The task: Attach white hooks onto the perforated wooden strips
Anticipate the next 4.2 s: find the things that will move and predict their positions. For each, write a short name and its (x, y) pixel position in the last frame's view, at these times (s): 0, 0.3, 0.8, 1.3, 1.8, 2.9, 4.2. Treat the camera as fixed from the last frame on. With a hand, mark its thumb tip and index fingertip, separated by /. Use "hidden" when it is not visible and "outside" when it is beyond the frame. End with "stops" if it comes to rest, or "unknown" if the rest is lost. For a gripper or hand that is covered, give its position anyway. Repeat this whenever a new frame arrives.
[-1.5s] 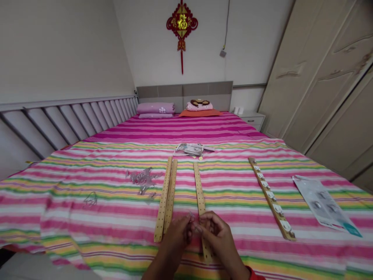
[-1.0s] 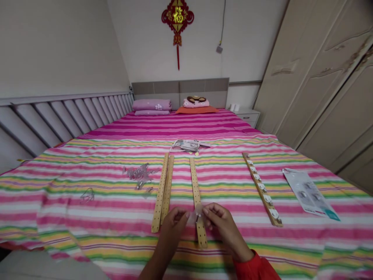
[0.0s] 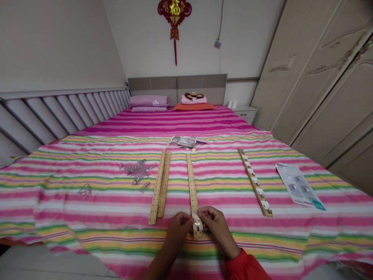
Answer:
clear adhesive hook: (198, 224) (197, 224) (197, 225) (197, 225) (191, 215) (190, 219) (190, 219)
clear adhesive hook: (146, 187) (146, 187) (146, 187) (146, 187) (146, 187) (144, 189) (191, 197)
left hand: (194, 218)/(191, 221) (194, 218)/(191, 221) (194, 216)/(191, 220) (193, 209)/(193, 219) (187, 203)/(188, 211) (144, 192)/(142, 183) (186, 193)/(186, 186)
right hand: (198, 211)/(199, 215) (197, 212)/(199, 214) (197, 212)/(201, 212) (197, 208)/(201, 221) (192, 206)/(194, 215) (194, 204)/(195, 212) (196, 195)/(196, 198)

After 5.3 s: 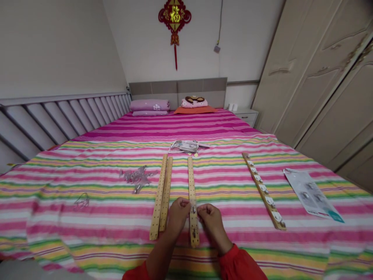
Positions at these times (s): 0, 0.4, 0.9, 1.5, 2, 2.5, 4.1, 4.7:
clear adhesive hook: (137, 189) (137, 189) (137, 189) (137, 189) (134, 191) (122, 185) (187, 221) (193, 204)
left hand: (191, 204)/(190, 204) (189, 205)/(188, 201) (189, 209)/(193, 200) (151, 192)/(151, 191) (135, 192)/(135, 195) (128, 184)/(125, 187) unknown
right hand: (198, 207)/(199, 211) (197, 206)/(199, 209) (197, 208)/(191, 201) (197, 207)/(196, 202) (197, 207)/(196, 205) (197, 206)/(196, 207) (191, 218)/(191, 213) (198, 199)/(196, 199)

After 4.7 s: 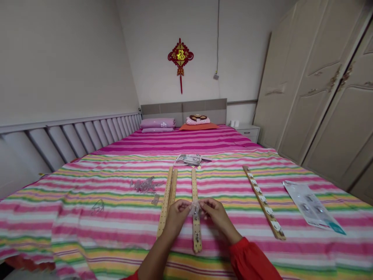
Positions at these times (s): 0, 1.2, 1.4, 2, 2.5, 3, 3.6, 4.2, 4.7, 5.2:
clear adhesive hook: (195, 208) (196, 214) (197, 212) (195, 199) stops
clear adhesive hook: (156, 200) (156, 200) (156, 200) (156, 200) (156, 200) (156, 200) (156, 200) (158, 198) (158, 199) (186, 215)
left hand: (193, 206)/(192, 205) (193, 216)/(199, 204) (196, 198)/(195, 192) (195, 195)/(193, 196) (193, 199)/(192, 199) (194, 199)/(191, 199) (194, 201)/(194, 197) (166, 196)/(165, 195) (158, 199)/(157, 200) (176, 220)/(184, 219)
right hand: (199, 202)/(198, 204) (196, 217)/(197, 216) (201, 211)/(203, 214) (200, 198)/(202, 202) (199, 200)/(202, 204) (199, 201)/(202, 205) (198, 202)/(196, 198) (198, 201)/(197, 197) (202, 200)/(201, 200) (190, 214)/(188, 204)

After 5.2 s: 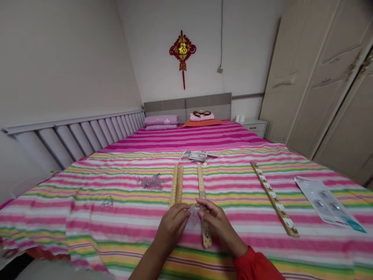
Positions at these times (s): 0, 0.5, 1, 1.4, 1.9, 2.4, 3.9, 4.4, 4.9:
clear adhesive hook: (195, 211) (199, 214) (201, 209) (203, 192) (202, 188) stops
left hand: (186, 216)/(193, 215) (198, 215)/(195, 210) (201, 210)/(199, 211) (203, 191)/(200, 193) (201, 185)/(199, 185) (200, 186)/(199, 186) (183, 183)/(185, 182) (163, 181)/(163, 182) (164, 177)/(164, 179)
right hand: (199, 211)/(196, 200) (204, 212)/(205, 215) (206, 210)/(207, 215) (206, 191)/(208, 194) (205, 185)/(207, 187) (204, 185)/(206, 188) unknown

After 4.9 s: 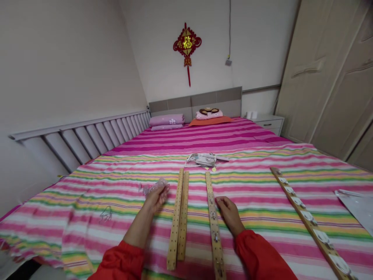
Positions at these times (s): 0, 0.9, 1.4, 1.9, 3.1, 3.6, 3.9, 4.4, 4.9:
clear adhesive hook: (163, 185) (209, 240) (217, 249) (215, 241) (218, 251) (219, 234) (216, 213) (211, 185) (210, 185)
left hand: (166, 186)/(166, 189) (201, 241)/(211, 244) (208, 236)/(206, 234) (211, 228)/(206, 237) (222, 246)/(217, 247) (221, 231)/(215, 233) (217, 211)/(211, 208) (211, 184)/(208, 184) (207, 185)/(206, 183)
right hand: (216, 197)/(215, 201) (215, 245)/(215, 240) (221, 258)/(222, 250) (218, 252)/(216, 227) (224, 247)/(226, 247) (223, 227)/(223, 227) (220, 204)/(223, 210) (213, 180)/(215, 184) (212, 181)/(215, 184)

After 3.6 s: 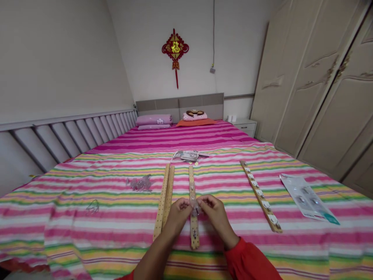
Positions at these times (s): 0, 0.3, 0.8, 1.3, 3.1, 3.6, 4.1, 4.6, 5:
clear adhesive hook: (195, 206) (194, 194) (192, 176) stops
clear adhesive hook: hidden hidden hidden hidden hidden (145, 187) (154, 189) (181, 198) (187, 203)
left hand: (196, 204)/(192, 207) (195, 192)/(191, 191) (192, 175)/(191, 175) (190, 177)/(189, 175) (189, 179)/(191, 174) (148, 194)/(151, 190) (154, 186)/(155, 184) (177, 196)/(175, 195) (185, 204)/(185, 201)
right hand: (197, 199)/(198, 202) (197, 186)/(200, 192) (194, 172)/(196, 175) (194, 173)/(196, 175) (195, 178)/(197, 177) (201, 185)/(203, 186) (196, 195)/(197, 196) (187, 207)/(189, 201) (189, 204)/(190, 199)

